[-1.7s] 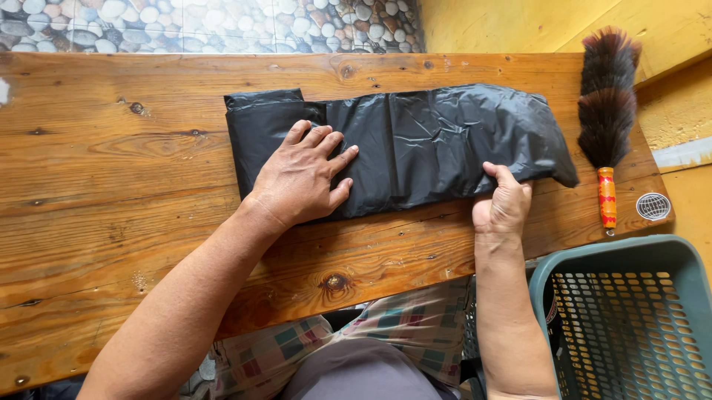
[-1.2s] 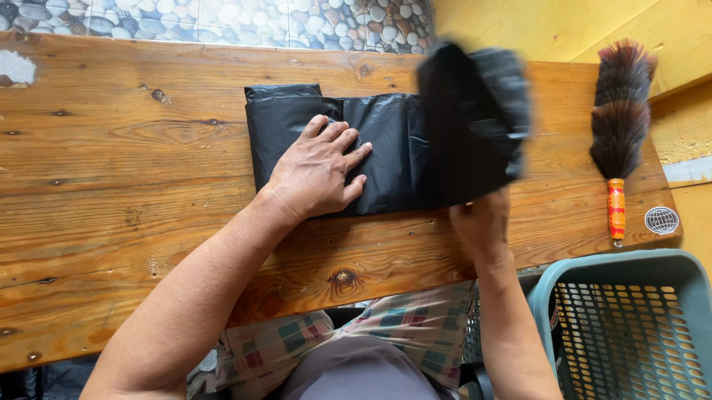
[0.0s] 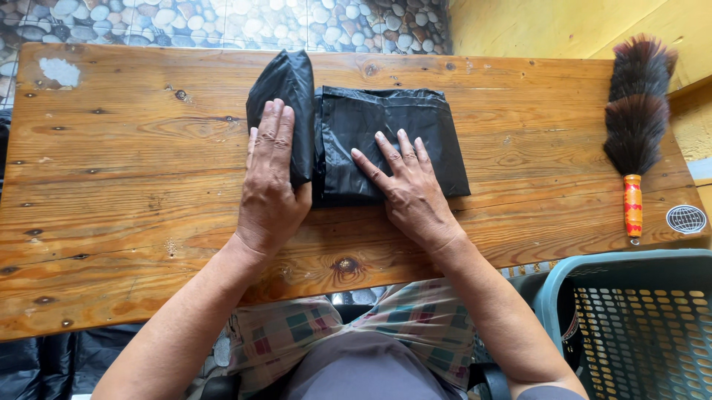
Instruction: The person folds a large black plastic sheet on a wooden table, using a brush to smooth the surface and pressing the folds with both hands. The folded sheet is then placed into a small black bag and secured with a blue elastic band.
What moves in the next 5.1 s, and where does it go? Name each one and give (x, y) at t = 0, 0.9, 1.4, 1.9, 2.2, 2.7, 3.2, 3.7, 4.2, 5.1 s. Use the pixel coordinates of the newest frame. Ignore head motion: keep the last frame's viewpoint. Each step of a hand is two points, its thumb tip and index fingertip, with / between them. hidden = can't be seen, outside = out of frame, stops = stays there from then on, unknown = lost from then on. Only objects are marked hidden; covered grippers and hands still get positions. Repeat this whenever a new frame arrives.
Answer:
black plastic sheet: (356, 139) (355, 143) (354, 139) (355, 141) (356, 141) (354, 141) (345, 137) stops
left hand: (297, 177)/(292, 110) (325, 195)/(336, 134) (327, 191)/(330, 126) (320, 186)/(336, 134) (320, 187)/(335, 139) (323, 192)/(330, 130) (281, 176)/(251, 108) (259, 172)/(229, 113) (270, 173)/(242, 118) (275, 178)/(286, 127)
right hand: (387, 188)/(353, 153) (450, 190)/(470, 137) (441, 179)/(442, 141) (450, 181)/(450, 136) (454, 185)/(461, 130) (431, 187)/(435, 136) (348, 175)/(317, 141) (330, 173)/(292, 145) (312, 182)/(277, 157) (424, 183)/(460, 132)

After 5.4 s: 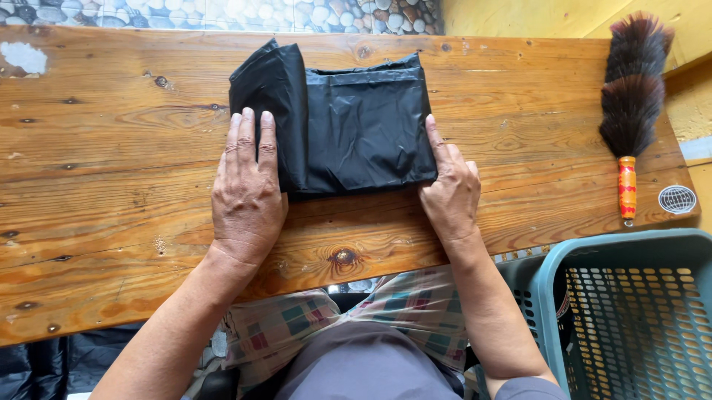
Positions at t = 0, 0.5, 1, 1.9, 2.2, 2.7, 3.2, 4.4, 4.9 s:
black plastic sheet: (334, 126) (336, 128) (325, 135) (324, 134) (325, 132) (334, 128) (339, 127) (335, 106) (284, 127)
left hand: (263, 178)/(267, 116) (261, 182)/(268, 118) (240, 177)/(254, 119) (239, 171)/(255, 119) (251, 173)/(263, 122) (325, 204)/(290, 129) (339, 165)/(316, 113) (343, 156)/(311, 113) (247, 85)/(241, 71)
right hand: (430, 167)/(429, 120) (440, 121)/(444, 85) (402, 65)/(398, 79) (398, 73)/(418, 59) (383, 97)/(413, 75) (390, 81)/(407, 70) (402, 85)/(420, 72) (359, 145)/(376, 113) (325, 180)/(294, 131)

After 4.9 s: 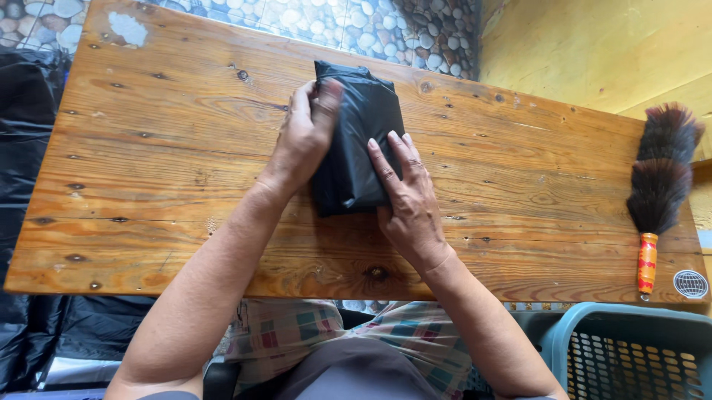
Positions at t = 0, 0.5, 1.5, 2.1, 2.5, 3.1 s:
black plastic sheet: (356, 139) (357, 144) (407, 139) (400, 175) (391, 208) (400, 203)
left hand: (334, 95)/(324, 81) (357, 122)/(297, 91) (398, 142)/(365, 134) (410, 163)/(380, 157) (415, 168)/(400, 158) (413, 179)/(387, 125)
right hand: (381, 196)/(371, 145) (400, 147)/(410, 131) (423, 141)/(466, 104) (410, 136)/(451, 80) (395, 152)/(392, 117) (401, 137)/(414, 150)

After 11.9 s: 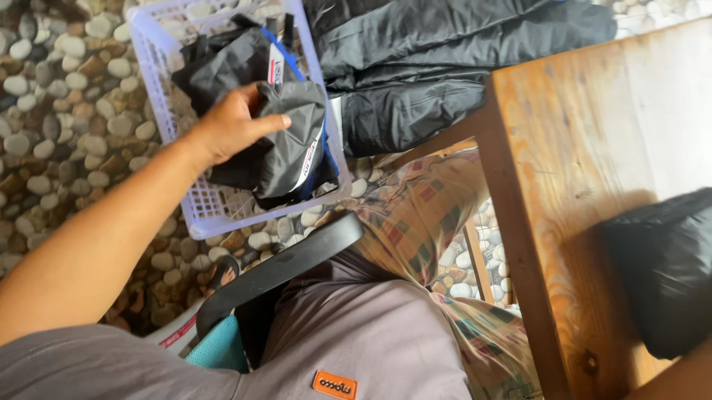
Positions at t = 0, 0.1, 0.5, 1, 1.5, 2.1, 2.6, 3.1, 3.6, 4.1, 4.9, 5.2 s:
black plastic sheet: hidden hidden outside outside (693, 393) outside outside outside outside outside outside outside
black VISION pouch with blue zipper: (289, 139) (323, 124) (685, 233) (650, 240) (629, 226) (653, 227) outside outside outside outside outside outside
left hand: (289, 131)/(289, 105) (332, 101)/(339, 82) (707, 192)/outside (704, 173)/outside (702, 322)/(710, 278) outside outside outside outside outside outside outside

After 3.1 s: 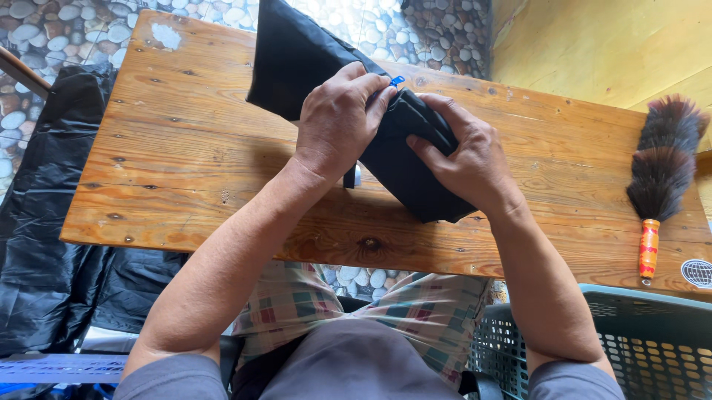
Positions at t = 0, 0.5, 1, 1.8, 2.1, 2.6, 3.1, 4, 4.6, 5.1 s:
black plastic sheet: (417, 158) (419, 169) (421, 169) (420, 166) (423, 141) (411, 156) (405, 159) (391, 156) (386, 153) (396, 159)
black VISION pouch with blue zipper: (309, 69) (305, 77) (308, 75) (327, 55) (367, 36) (364, 47) (358, 52) (337, 37) (326, 39) (315, 43)
left hand: (394, 88)/(389, 85) (371, 91)/(374, 95) (372, 92)/(368, 101) (410, 104)/(419, 84) (356, 85)/(300, 64) (393, 122)/(356, 92) (384, 113)/(345, 94) (363, 122)/(344, 112) (338, 125)/(333, 111) (354, 124)/(348, 121)
right hand: (413, 142)/(416, 103) (391, 141)/(387, 110) (391, 141)/(385, 110) (407, 127)/(405, 76) (433, 116)/(456, 75) (428, 121)/(450, 84) (421, 122)/(444, 87) (411, 125)/(431, 89) (400, 162)/(413, 123) (400, 164)/(410, 130)

